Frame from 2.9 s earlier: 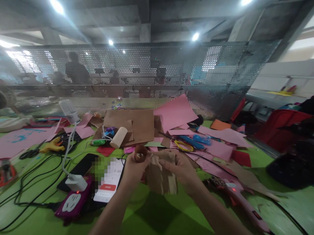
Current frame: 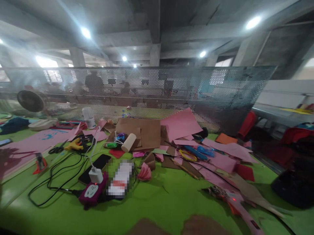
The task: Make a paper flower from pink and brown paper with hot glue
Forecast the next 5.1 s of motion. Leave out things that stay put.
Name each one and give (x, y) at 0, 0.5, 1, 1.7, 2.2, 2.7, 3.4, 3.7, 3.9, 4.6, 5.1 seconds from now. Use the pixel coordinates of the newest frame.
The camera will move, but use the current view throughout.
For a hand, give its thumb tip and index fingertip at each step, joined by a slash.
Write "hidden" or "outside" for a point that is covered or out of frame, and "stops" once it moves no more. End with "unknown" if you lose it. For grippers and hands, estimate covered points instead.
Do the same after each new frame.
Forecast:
small brown paper cone: (150, 161) (150, 161) (150, 161) (150, 160) (151, 159) (159, 154) (161, 170) stops
beige tissue paper: hidden hidden (136, 178) (167, 162) (169, 160) (175, 157) (166, 163) (164, 165) (164, 165) (173, 163) (164, 165)

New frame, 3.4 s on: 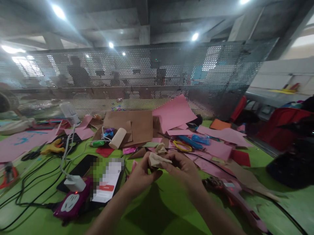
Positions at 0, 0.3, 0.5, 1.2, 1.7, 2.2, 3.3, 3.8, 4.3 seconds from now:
beige tissue paper: (158, 160) (156, 162) (156, 161) (166, 159) (155, 162) (154, 163) hidden hidden hidden
left hand: (160, 172)/(159, 163) (165, 173)/(162, 160) (161, 165)/(160, 164) (166, 178)/(161, 164) (160, 177)/(159, 167) (166, 174)/(157, 163) (164, 175)/(158, 162) (161, 173)/(157, 159) (160, 178)/(159, 163)
right hand: (163, 161)/(164, 162) (166, 162)/(164, 161) (164, 163)/(163, 164) (170, 163)/(168, 163) (154, 176)/(152, 171) (162, 170)/(159, 163) (161, 172)/(153, 170) (156, 174)/(150, 168) (158, 174)/(151, 164)

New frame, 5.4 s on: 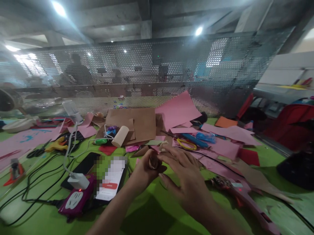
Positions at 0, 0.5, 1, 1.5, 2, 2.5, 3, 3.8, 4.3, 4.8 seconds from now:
small brown paper cone: (155, 162) (155, 163) (156, 162) (158, 164) (161, 171) (164, 175) (166, 172) (160, 167) (157, 164) (156, 163)
left hand: (168, 169)/(158, 162) (170, 171)/(163, 160) (167, 170)/(163, 159) (171, 176)/(168, 158) (169, 184)/(172, 164) (168, 184)/(170, 173) (168, 181)/(172, 167) (164, 176)/(170, 158) (168, 171)/(164, 161) (173, 175)/(165, 160)
right hand: (165, 172)/(158, 157) (162, 179)/(153, 161) (162, 176)/(155, 159) (162, 172)/(155, 167) (163, 173)/(162, 176) (166, 175)/(164, 177) (166, 169)/(163, 172) (162, 175)/(157, 169) (162, 173)/(157, 160) (165, 177)/(155, 163)

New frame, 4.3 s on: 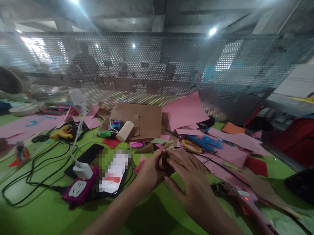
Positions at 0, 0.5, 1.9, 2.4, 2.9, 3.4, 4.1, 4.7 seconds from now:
small brown paper cone: (164, 163) (163, 163) (166, 168) (167, 169) (164, 167) (162, 162) (163, 164) (163, 167)
left hand: (174, 172)/(171, 161) (181, 177)/(173, 160) (180, 180)/(173, 169) (180, 182)/(176, 169) (174, 182)/(172, 169) (179, 174)/(168, 163) (181, 180)/(171, 162) (172, 178)/(174, 163)
right hand: (169, 173)/(164, 159) (172, 177)/(163, 162) (177, 168)/(173, 164) (178, 170)/(172, 171) (163, 183)/(162, 178) (171, 177)/(165, 170) (173, 175)/(166, 169) (165, 180)/(162, 169)

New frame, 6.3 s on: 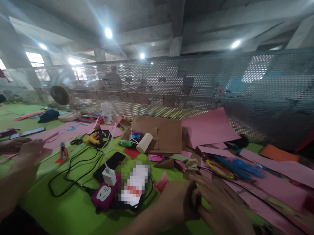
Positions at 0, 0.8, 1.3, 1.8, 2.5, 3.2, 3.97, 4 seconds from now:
small brown paper cone: (196, 198) (197, 206) (188, 186) (187, 186) (185, 187) (185, 184) stops
left hand: (202, 215)/(206, 193) (200, 220)/(204, 207) (201, 205)/(201, 185) (194, 199)/(198, 185) (196, 201)/(198, 187) (204, 201)/(194, 188) (207, 205)/(196, 180) (207, 206)/(196, 180)
right hand: (203, 199)/(192, 191) (206, 206)/(198, 205) (199, 193)/(194, 191) (196, 199)/(187, 184) (196, 206)/(183, 188) (197, 204)/(187, 187) (195, 204)/(185, 189) (195, 203)/(185, 189)

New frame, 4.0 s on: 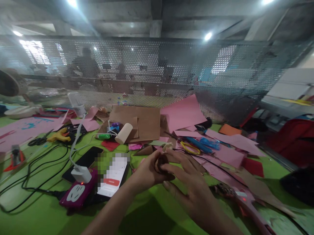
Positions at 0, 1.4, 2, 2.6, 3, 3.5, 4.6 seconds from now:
small brown paper cone: (161, 164) (165, 158) (175, 163) (141, 136) (131, 136) (147, 152) (152, 156)
beige tissue paper: hidden hidden hidden hidden hidden (146, 152) (151, 157)
folded pink paper flower: (140, 168) (140, 168) (140, 168) (140, 168) (141, 169) (164, 156) (171, 160)
left hand: (177, 180)/(170, 160) (170, 170)/(172, 155) (175, 171)/(179, 171) (141, 141)/(142, 134) (137, 145)/(137, 135) (162, 156)/(158, 150) (165, 160)/(162, 156)
right hand: (169, 180)/(160, 170) (174, 171)/(168, 163) (180, 169)/(179, 170) (157, 177)/(153, 161) (142, 179)/(138, 169) (166, 158)/(167, 158) (168, 164)/(165, 154)

